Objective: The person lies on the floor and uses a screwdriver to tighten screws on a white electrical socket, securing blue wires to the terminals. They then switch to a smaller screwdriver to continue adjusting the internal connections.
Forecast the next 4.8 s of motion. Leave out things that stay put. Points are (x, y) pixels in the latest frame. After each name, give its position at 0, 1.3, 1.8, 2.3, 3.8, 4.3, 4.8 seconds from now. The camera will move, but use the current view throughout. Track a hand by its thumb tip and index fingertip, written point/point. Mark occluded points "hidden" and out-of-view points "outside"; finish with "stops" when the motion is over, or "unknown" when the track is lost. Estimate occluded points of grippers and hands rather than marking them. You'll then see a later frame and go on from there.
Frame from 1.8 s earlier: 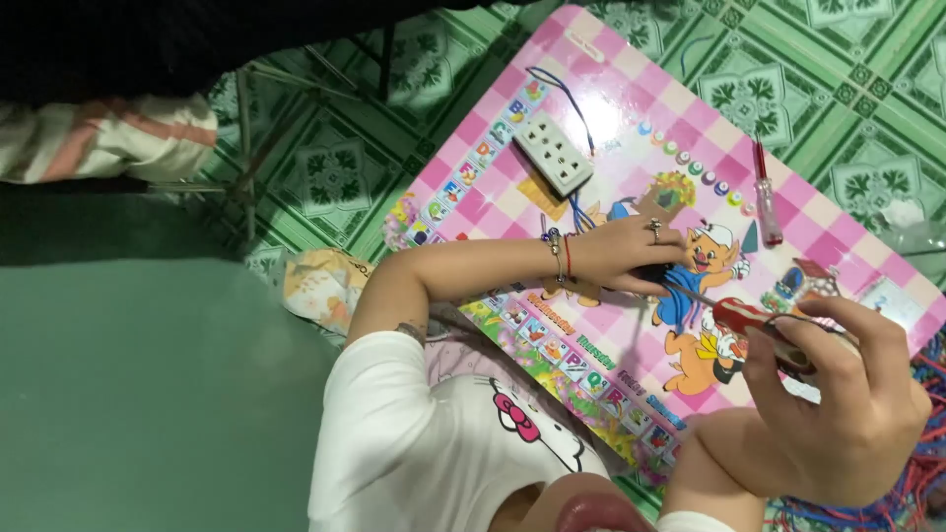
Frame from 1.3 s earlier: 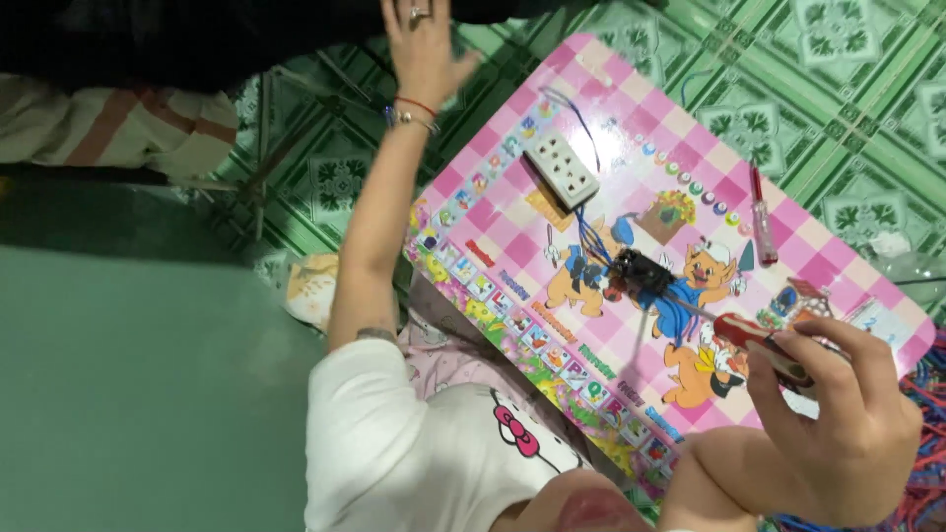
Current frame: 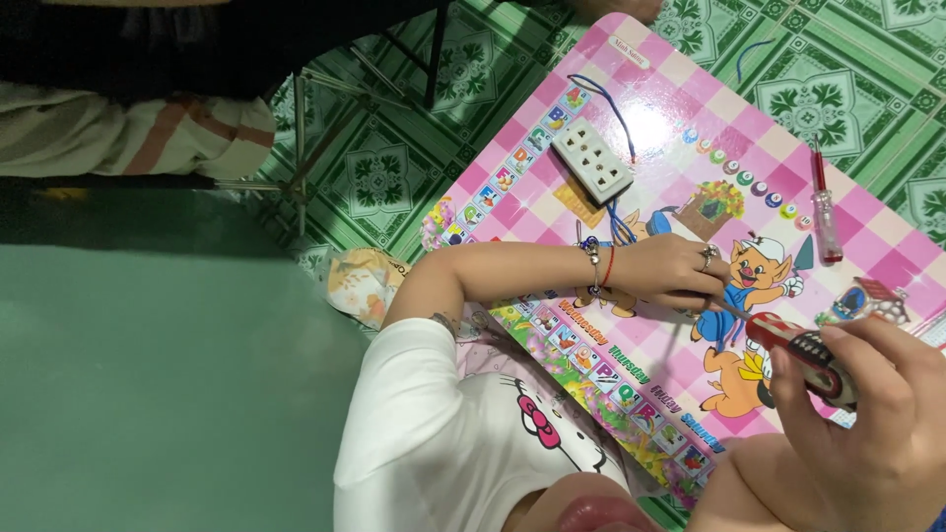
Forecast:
large stars-and-stripes screwdriver: (786, 343) (792, 341) (801, 340) (792, 351) (863, 392) (838, 358) (825, 371)
left hand: (709, 302)/(708, 299) (708, 303)/(706, 298) (709, 312)/(713, 306) (706, 316)/(706, 308) (714, 276)/(734, 271) (716, 278)/(733, 278) (715, 270)/(730, 275)
right hand: (789, 349)/(840, 328) (782, 365)/(819, 341) (800, 349)/(856, 347) (774, 372)/(839, 381) (893, 466)/outside (808, 381)/(872, 366) (850, 436)/(844, 381)

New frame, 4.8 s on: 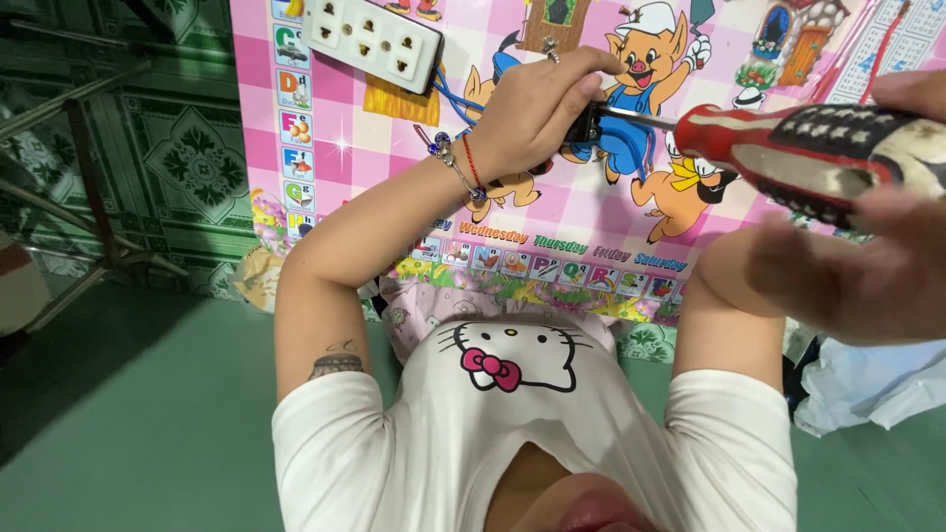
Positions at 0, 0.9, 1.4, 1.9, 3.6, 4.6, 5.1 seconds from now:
large stars-and-stripes screwdriver: (769, 145) (744, 192) (709, 205) (858, 244) (820, 105) (841, 109) (850, 112)
black circuit breaker: (584, 126) (580, 126) (581, 127) (556, 108) (566, 97) stops
left hand: (594, 81)/(618, 68) (597, 84)/(611, 77) (594, 89)/(593, 103) (583, 113)/(584, 96) unknown
right hand: (817, 217)/(796, 146) (735, 222)/(881, 251) (687, 254)/(801, 259) outside/(945, 258) (920, 54)/(872, 77) unknown

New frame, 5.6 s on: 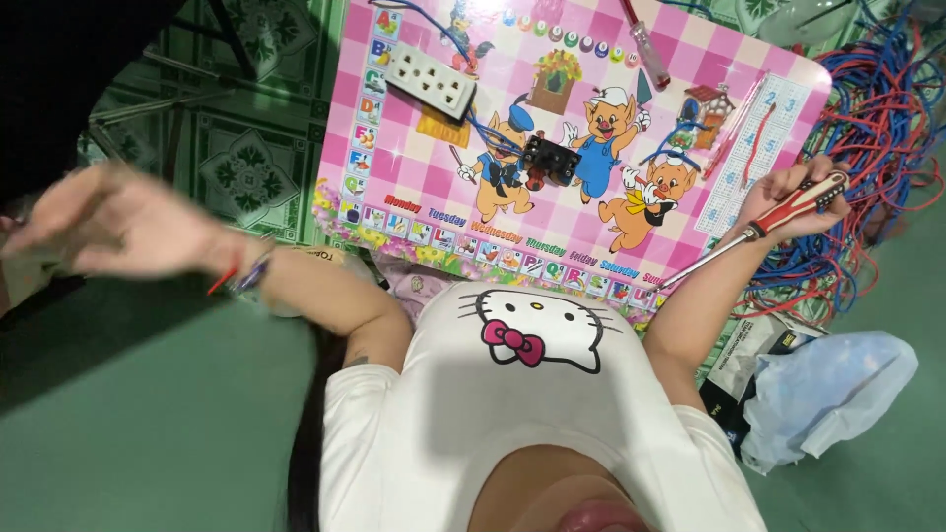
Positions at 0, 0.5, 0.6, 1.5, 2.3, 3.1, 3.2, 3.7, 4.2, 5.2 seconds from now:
large stars-and-stripes screwdriver: (776, 216) (787, 228) (759, 219) (641, 192) (637, 200) (640, 196) (634, 201) (632, 194) (643, 190) (638, 220)
black circuit breaker: (551, 160) (548, 173) (555, 183) (568, 198) stops
white socket with blue wires: (430, 81) (430, 81) (430, 81) (430, 81) (447, 120) (454, 127) stops
left hand: outside (536, 177)/(541, 149) (545, 187)/(546, 160) (553, 207)/(551, 173) (532, 168)/(520, 165) (555, 208)/(561, 174) (554, 209)/(560, 176) (555, 207)/(561, 176) (555, 208)/(563, 176) (548, 202)/(564, 171)
right hand: (841, 196)/(850, 166) (877, 222)/(868, 200) (860, 214)/(855, 195) (652, 205)/(719, 191) (635, 222)/(700, 209) (628, 209)/(663, 171) (632, 194)/(655, 185) (620, 210)/(649, 182) (606, 226)/(671, 162) (630, 205)/(683, 230)

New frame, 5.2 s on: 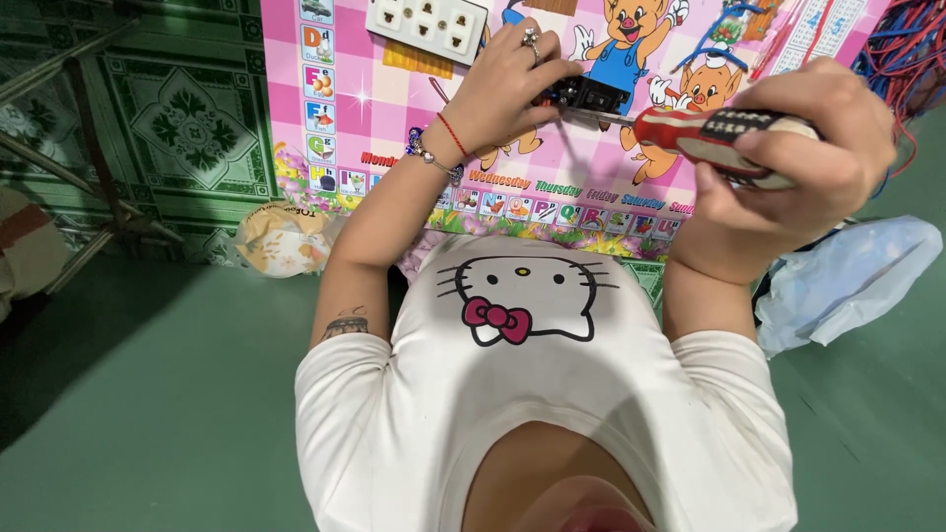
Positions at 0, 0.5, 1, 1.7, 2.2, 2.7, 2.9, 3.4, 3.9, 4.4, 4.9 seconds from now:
large stars-and-stripes screwdriver: (687, 134) (681, 151) (664, 182) (675, 187) (662, 174) (656, 165) (653, 160) (665, 167) (651, 164) (665, 150) (665, 149)
black circuit breaker: (591, 98) (592, 103) (617, 105) (610, 105) (609, 104) (608, 104) (606, 103) (606, 100) (605, 103) (603, 100) (590, 111)
left hand: (559, 108)/(579, 66) (560, 113)/(578, 72) (592, 125)/(613, 124) (598, 130)/(601, 121) (589, 125)/(598, 123) (588, 131)/(604, 118) (583, 122)/(592, 120) (583, 127)/(590, 115) (590, 121)/(577, 112) (577, 120)/(576, 108) (575, 136)/(569, 116)
right hand: (674, 112)/(752, 146) (682, 166)/(716, 173) (627, 220)/(649, 224) (641, 223)/(690, 165) (629, 213)/(679, 170) (630, 198)/(700, 182) (647, 212)/(674, 193) (669, 225)/(691, 206) (645, 212)/(694, 198) (642, 189)/(722, 185) (657, 170)/(690, 159)

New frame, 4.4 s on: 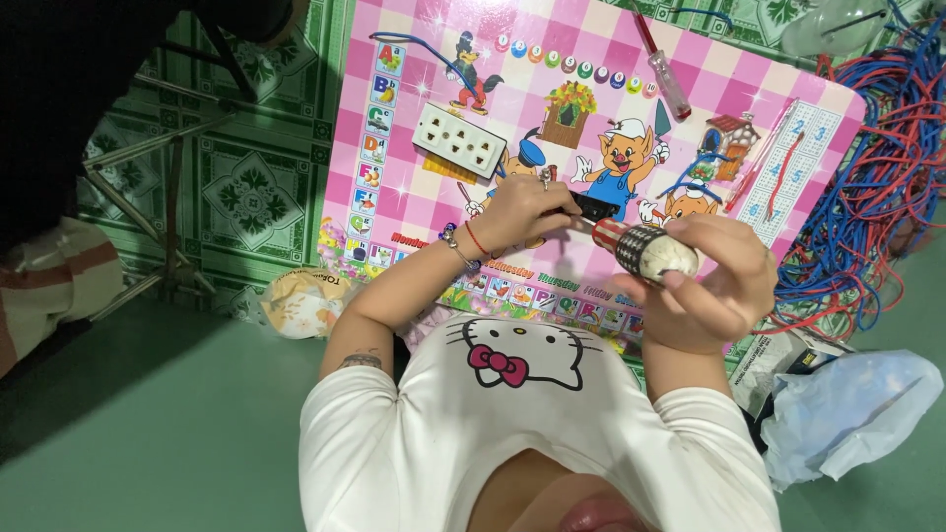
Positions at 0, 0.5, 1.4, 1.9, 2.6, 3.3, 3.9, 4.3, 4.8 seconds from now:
large stars-and-stripes screwdriver: (627, 244) (636, 247) (708, 260) (716, 290) (659, 232) (656, 222) (656, 225) (643, 212) (668, 242)
white socket with blue wires: (458, 142) (458, 142) (435, 142) (436, 140) (432, 137) (425, 135) (432, 140) (445, 147) (442, 147)
left hand: (571, 221)/(570, 213) (568, 233)/(564, 218) (544, 170)/(528, 168) (582, 222)/(577, 195) (520, 144)/(530, 115) (527, 173)/(525, 170) (531, 186)/(533, 186) (541, 192)/(538, 192) (562, 207)/(563, 170)
right hand: (611, 272)/(668, 273) (630, 263)/(654, 256) (712, 290)/(790, 331) (741, 319)/(804, 334) (657, 243)/(699, 254) (652, 222)/(672, 238) (649, 234)/(668, 234) (638, 209)/(672, 231) (667, 243)/(705, 262)

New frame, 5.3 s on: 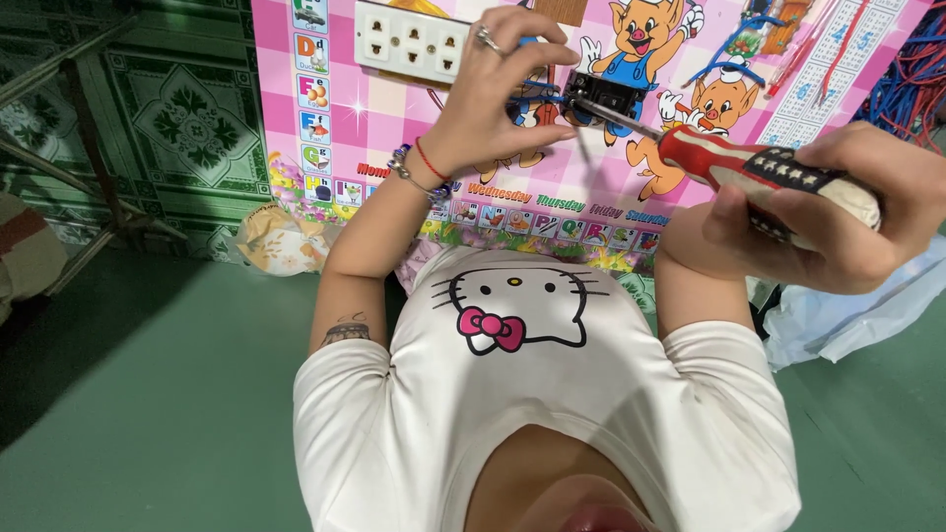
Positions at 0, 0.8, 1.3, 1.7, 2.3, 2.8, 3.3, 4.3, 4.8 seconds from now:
white socket with blue wires: (412, 43) (415, 54) (413, 53) (414, 54) (416, 54) (415, 53) (425, 50) (436, 28) (437, 32)
left hand: (580, 131)/(573, 65) (535, 111)/(534, 45) (544, 73)/(517, 70) (541, 82)/(519, 75) (544, 80)/(522, 73) (543, 71)/(531, 63) (552, 67)/(547, 61) (553, 110)/(556, 66) (565, 71)/(553, 69)
right hand: (727, 178)/(770, 186) (694, 201)/(706, 170) (761, 218)/(805, 176) (751, 219)/(796, 178) (750, 217)/(790, 178) (733, 224)/(780, 184) (726, 207)/(760, 183) (746, 214)/(796, 182) (736, 218)/(778, 193)

